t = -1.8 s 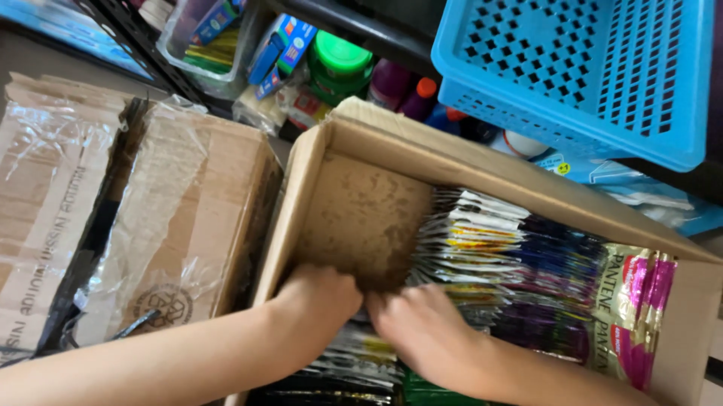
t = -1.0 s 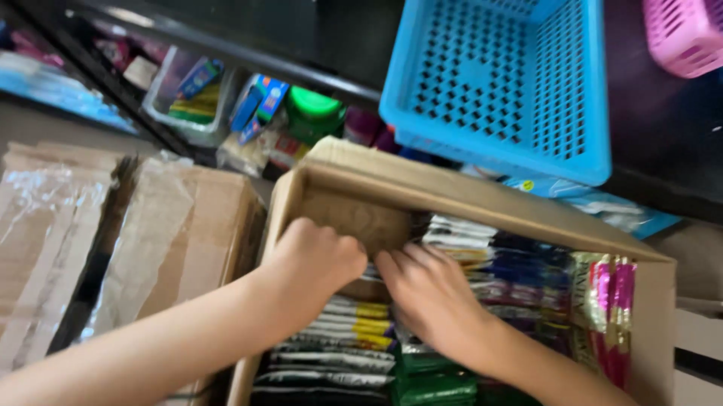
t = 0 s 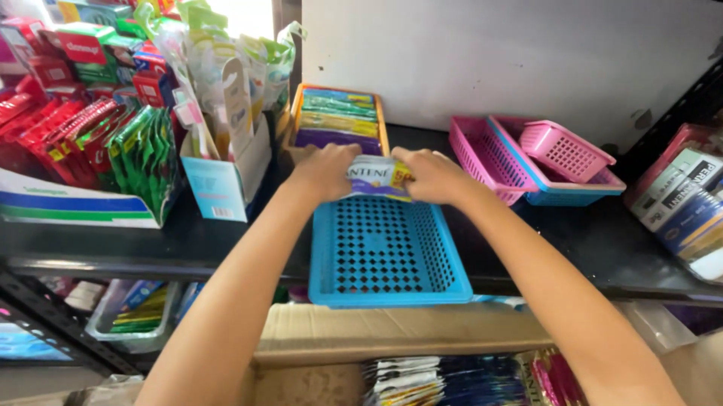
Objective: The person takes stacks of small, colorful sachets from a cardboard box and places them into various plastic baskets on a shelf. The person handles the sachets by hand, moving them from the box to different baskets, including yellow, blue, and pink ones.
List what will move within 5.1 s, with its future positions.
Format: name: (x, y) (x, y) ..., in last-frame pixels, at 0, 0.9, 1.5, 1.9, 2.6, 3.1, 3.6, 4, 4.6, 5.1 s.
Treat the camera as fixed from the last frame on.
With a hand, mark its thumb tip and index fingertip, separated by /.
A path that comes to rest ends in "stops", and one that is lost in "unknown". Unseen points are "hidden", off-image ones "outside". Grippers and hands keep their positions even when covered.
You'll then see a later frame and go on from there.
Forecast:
stack of purple and white Pantene sachets: (373, 177) (370, 179) (369, 179) (337, 220) stops
left hand: (351, 180)/(356, 154) (346, 176)/(361, 143) (351, 187)/(364, 133) (364, 278)/(360, 253) outside outside outside outside outside outside
right hand: (404, 183)/(395, 163) (406, 200)/(401, 159) (400, 194)/(402, 153) (425, 235)/(426, 216) outside outside outside outside outside outside

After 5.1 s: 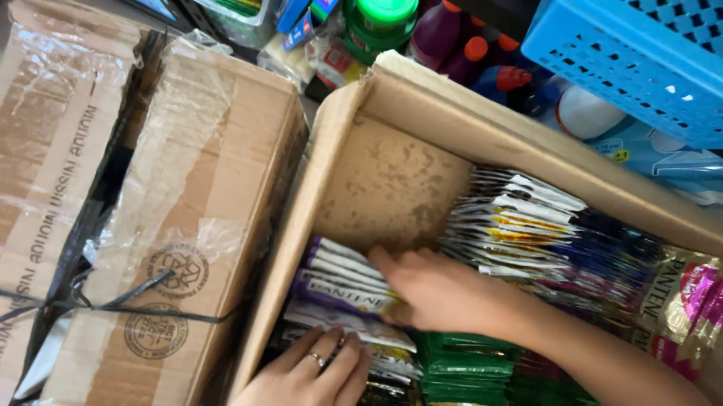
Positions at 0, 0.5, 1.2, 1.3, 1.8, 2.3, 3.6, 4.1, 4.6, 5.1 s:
stack of purple and white Pantene sachets: (348, 290) (433, 287) outside outside outside outside outside outside stops
stack of white and teal Cream Silk sachets: (387, 363) (387, 363) (387, 363) (387, 363) (387, 363) (387, 363) (387, 363) (387, 363) (354, 276) (347, 282)
left hand: (344, 383)/(360, 347) (378, 291)/(425, 219) outside outside outside outside outside (415, 265)/(407, 264) (346, 356)/(348, 321) (346, 355)/(348, 336)
right hand: (389, 321)/(376, 267) (458, 309)/(445, 261) outside outside outside outside outside (519, 267)/(518, 238) (424, 281)/(397, 255) (414, 325)/(386, 317)

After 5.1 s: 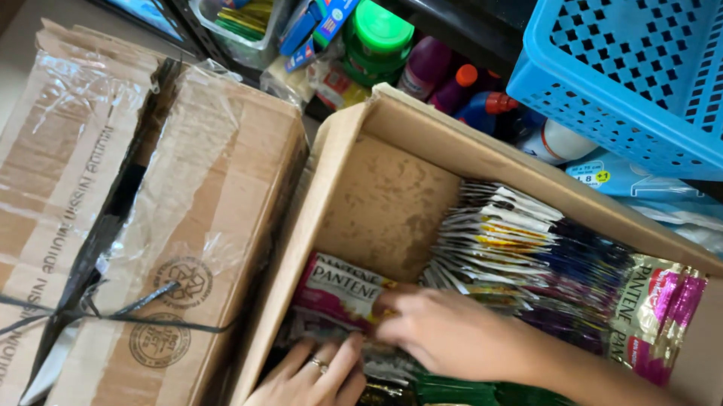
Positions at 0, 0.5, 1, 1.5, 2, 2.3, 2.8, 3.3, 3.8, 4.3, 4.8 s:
stack of white and teal Cream Silk sachets: (345, 307) (349, 312) (350, 310) (346, 313) (371, 316) (391, 239) (404, 243) (411, 217) outside outside outside
left hand: (343, 375)/(345, 357) (334, 374)/(346, 356) (340, 368)/(353, 330) (333, 388)/(342, 353) (344, 329)/(354, 266) (363, 228)/(366, 199) (372, 229)/(380, 225) (376, 210)/(384, 206) outside outside outside
right hand: (406, 347)/(380, 340) (401, 311)/(367, 278) (364, 315)/(366, 301) (379, 319)/(374, 280) (388, 321)/(386, 309) (424, 262)/(407, 208) (432, 262)/(426, 224) (450, 238)/(437, 197) outside outside outside

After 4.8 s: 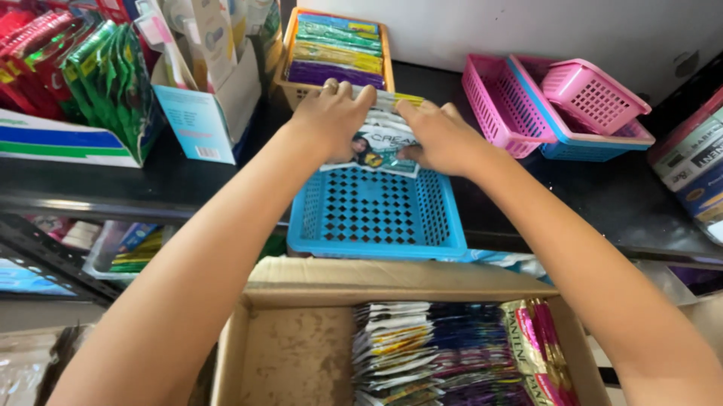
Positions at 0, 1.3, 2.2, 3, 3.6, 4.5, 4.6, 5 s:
stack of white and teal Cream Silk sachets: (376, 142) (377, 137) (390, 138) (379, 175) stops
left hand: (361, 149)/(365, 95) (343, 162)/(376, 81) (367, 128)/(363, 117) outside outside outside outside outside
right hand: (400, 158)/(397, 113) (415, 174)/(398, 78) (418, 169)/(416, 98) outside outside outside outside outside

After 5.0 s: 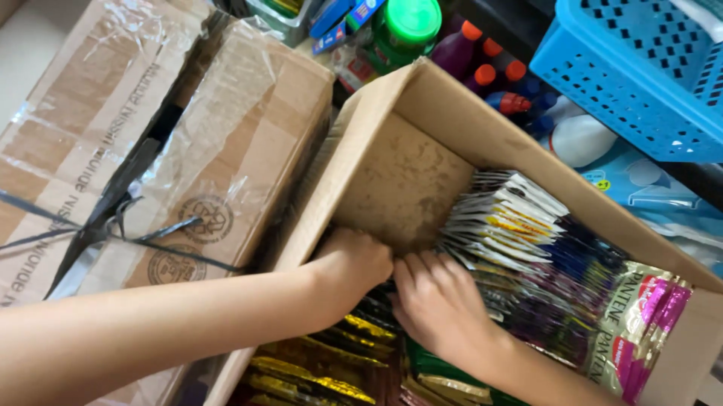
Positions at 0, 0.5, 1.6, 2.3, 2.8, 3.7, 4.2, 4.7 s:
stack of black and gold keratin sachets: (382, 295) (481, 247) outside outside outside outside stops
stack of black and gold keratin sachets: (359, 323) (359, 323) (359, 323) (359, 323) (359, 323) (359, 323) (373, 320) (386, 301)
left hand: (359, 279)/(364, 277) (429, 233)/(455, 209) outside (671, 7)/outside outside (360, 316)/(366, 302) (338, 328)/(349, 301) (337, 314)/(360, 287)
right hand: (398, 302)/(396, 261) (516, 283)/(526, 229) outside outside outside (444, 300)/(448, 283) (393, 336)/(398, 320) (409, 323)/(404, 292)

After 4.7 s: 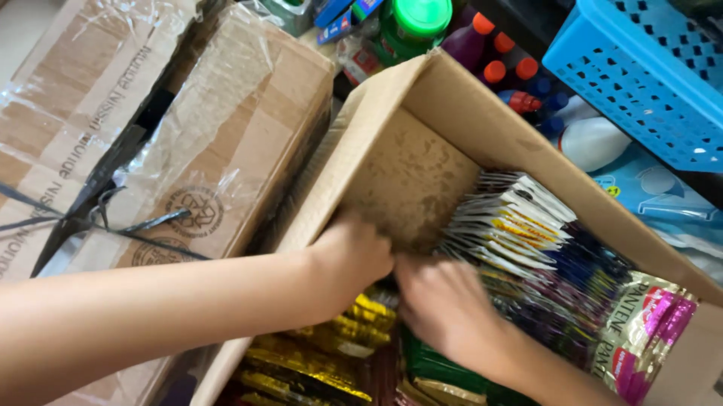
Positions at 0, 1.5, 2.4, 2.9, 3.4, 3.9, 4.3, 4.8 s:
stack of black and gold keratin sachets: (386, 284) outside outside outside outside outside outside hidden
stack of shiny gold sachets: (333, 335) (333, 335) (333, 335) (333, 335) (333, 335) (333, 335) (333, 335) (356, 311)
left hand: (336, 296)/(360, 271) outside outside outside outside outside/(705, 171) (370, 295)/(372, 284) (337, 307)/(344, 292)
right hand: (408, 308)/(405, 277) outside outside outside outside outside (427, 297)/(431, 282) (368, 317)/(364, 270)

